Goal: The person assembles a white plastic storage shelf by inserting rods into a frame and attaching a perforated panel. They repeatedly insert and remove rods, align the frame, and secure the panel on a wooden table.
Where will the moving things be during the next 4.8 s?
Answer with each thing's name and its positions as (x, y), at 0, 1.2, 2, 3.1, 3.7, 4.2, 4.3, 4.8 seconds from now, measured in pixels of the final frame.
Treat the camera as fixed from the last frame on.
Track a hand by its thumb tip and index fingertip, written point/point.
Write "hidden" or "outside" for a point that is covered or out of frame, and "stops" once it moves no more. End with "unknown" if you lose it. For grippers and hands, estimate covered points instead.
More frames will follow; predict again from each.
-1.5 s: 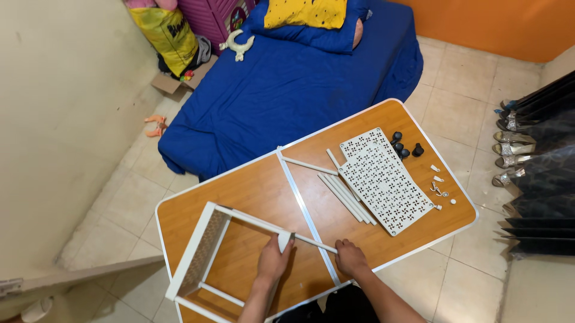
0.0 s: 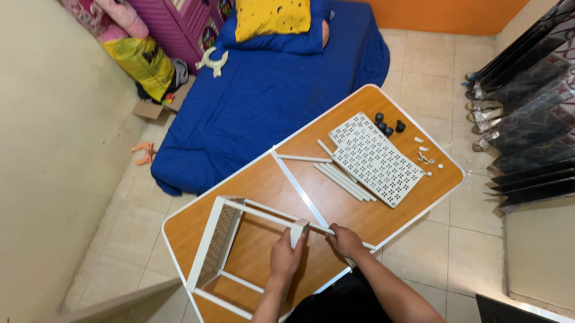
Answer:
white plastic rod: (342, 236) (342, 211) (347, 214) (350, 218) stops
left hand: (303, 234)/(295, 224) (307, 225)/(303, 214) (307, 226)/(304, 221) stops
right hand: (327, 235)/(330, 233) (323, 219)/(321, 213) (309, 219)/(320, 223) (308, 216)/(327, 229) stops

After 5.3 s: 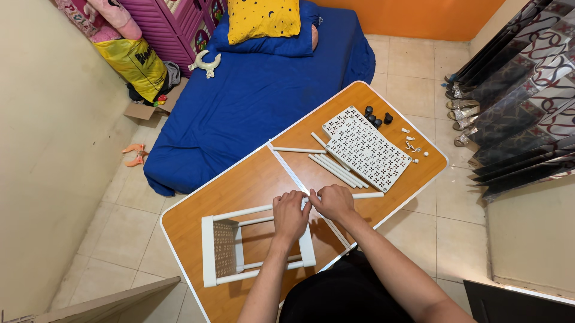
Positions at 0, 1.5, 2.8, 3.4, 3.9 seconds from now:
white plastic rod: (345, 196) (342, 198) (340, 199) (336, 206) (332, 207)

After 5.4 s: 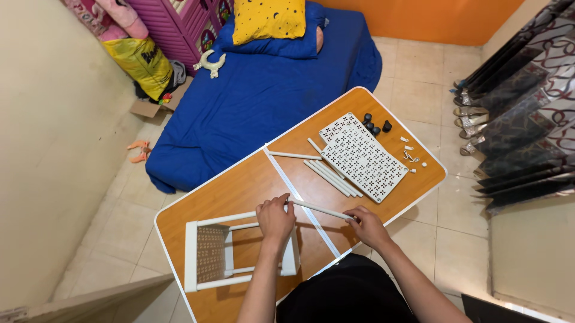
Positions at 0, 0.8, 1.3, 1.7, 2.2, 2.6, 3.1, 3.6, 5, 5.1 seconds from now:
white plastic shelf frame: (241, 249) (262, 245) (268, 244) (266, 243) (256, 248) (251, 252) (254, 252) (257, 249) (264, 245) (263, 245)
white plastic rod: (322, 209) (347, 181) (344, 177) stops
white plastic rod: (326, 179) (326, 179) (326, 179) (326, 179) (326, 179) (326, 179) (311, 193) (314, 189) (343, 165) (342, 164)
white plastic rod: (333, 179) (333, 179) (333, 179) (333, 179) (333, 179) (333, 179) (318, 195) (318, 190) (340, 174) (339, 174)
white plastic rod: (340, 179) (340, 179) (340, 179) (340, 179) (340, 179) (340, 179) (340, 179) (323, 190) (342, 174) (341, 174)
left hand: (291, 203)/(288, 196) (296, 190)/(297, 188) (298, 189)/(298, 187) (296, 187)/(297, 185) (296, 194)/(294, 193) (294, 203)/(292, 197) (295, 202)/(293, 197) (296, 201)/(295, 196) (298, 196)/(298, 192) (298, 196)/(298, 191)
right hand: (347, 221)/(345, 215) (374, 198)/(371, 191) (367, 193)/(366, 189) (367, 197)/(366, 197) (342, 228)/(340, 221) (323, 230)/(317, 216) (324, 219)/(320, 212) (336, 221)/(328, 211) (350, 212)/(345, 194) (350, 213)/(345, 195)

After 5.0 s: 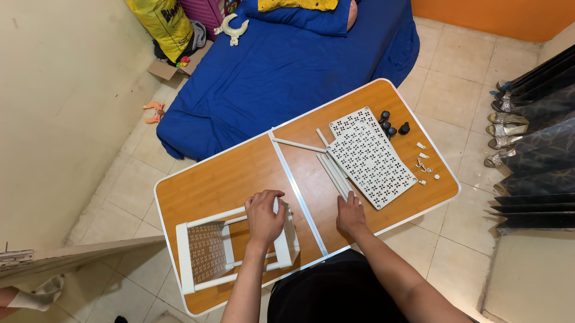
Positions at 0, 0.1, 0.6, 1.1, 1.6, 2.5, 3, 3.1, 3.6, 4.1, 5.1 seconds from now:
white plastic shelf frame: (236, 246) (235, 246) (235, 245) (234, 245) (233, 246) (238, 245) (235, 246) (234, 247) (225, 252) (225, 251) (220, 256)
white plastic rod: (333, 178) (333, 177) (327, 185) (327, 185) (327, 185) (327, 185) (327, 185) (327, 185) (306, 196) (319, 191) (326, 191)
white plastic rod: (337, 178) (336, 177) (335, 183) (335, 183) (335, 183) (335, 183) (335, 183) (335, 183) (317, 193) (327, 190) (333, 195)
white plastic rod: (340, 177) (339, 176) (339, 183) (339, 183) (339, 183) (345, 185) (342, 184) (341, 184) (333, 192) stops
left hand: (281, 201)/(282, 195) (282, 200)/(282, 195) (282, 201)/(283, 195) (280, 201)/(281, 196) (280, 201)/(281, 197) (283, 200)/(284, 195) (281, 201)/(282, 195) (280, 202)/(282, 196) (272, 213)/(270, 200) (270, 216)/(269, 199) (244, 224)/(245, 218)
right hand: (341, 216)/(341, 196) (342, 217)/(341, 197) (342, 217)/(340, 201) (339, 218)/(338, 203) (337, 218)/(337, 213) (356, 213)/(354, 210) (357, 213)/(355, 207) (354, 214)/(354, 207) (320, 226)/(315, 216) (331, 228)/(330, 209) (325, 225)/(329, 210)

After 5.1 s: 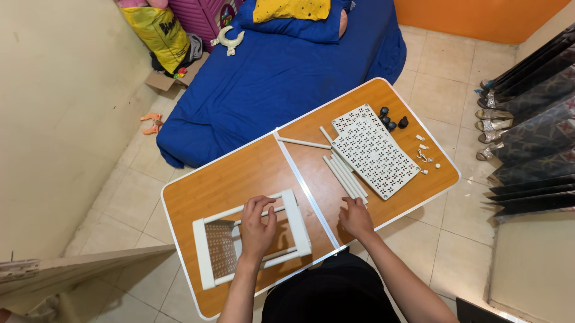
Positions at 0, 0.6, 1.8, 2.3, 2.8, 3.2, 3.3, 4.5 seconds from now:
left hand: (272, 208)/(272, 202) (277, 210)/(272, 193) (280, 213)/(271, 205) (265, 213)/(247, 213) (262, 213)/(246, 213) (280, 214)/(270, 204) (266, 213)/(253, 209) (264, 209)/(249, 203)
right hand: (342, 213)/(344, 199) (283, 216)/(291, 190) (285, 216)/(291, 193) stops

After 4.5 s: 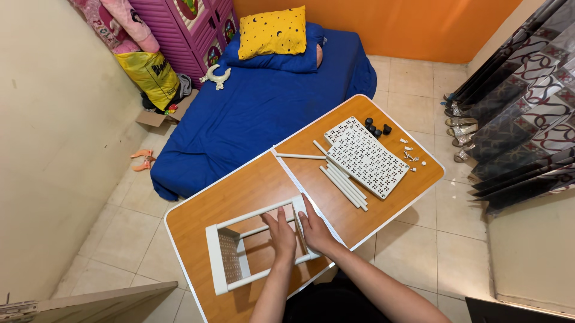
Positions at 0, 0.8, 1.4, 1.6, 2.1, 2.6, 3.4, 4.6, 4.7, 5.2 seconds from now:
left hand: (280, 208)/(262, 206) (302, 211)/(296, 202) (303, 209)/(294, 203) (285, 207)/(269, 205) (293, 208)/(282, 205) (298, 207)/(286, 204) (278, 207)/(265, 208) (294, 204)/(292, 199) stops

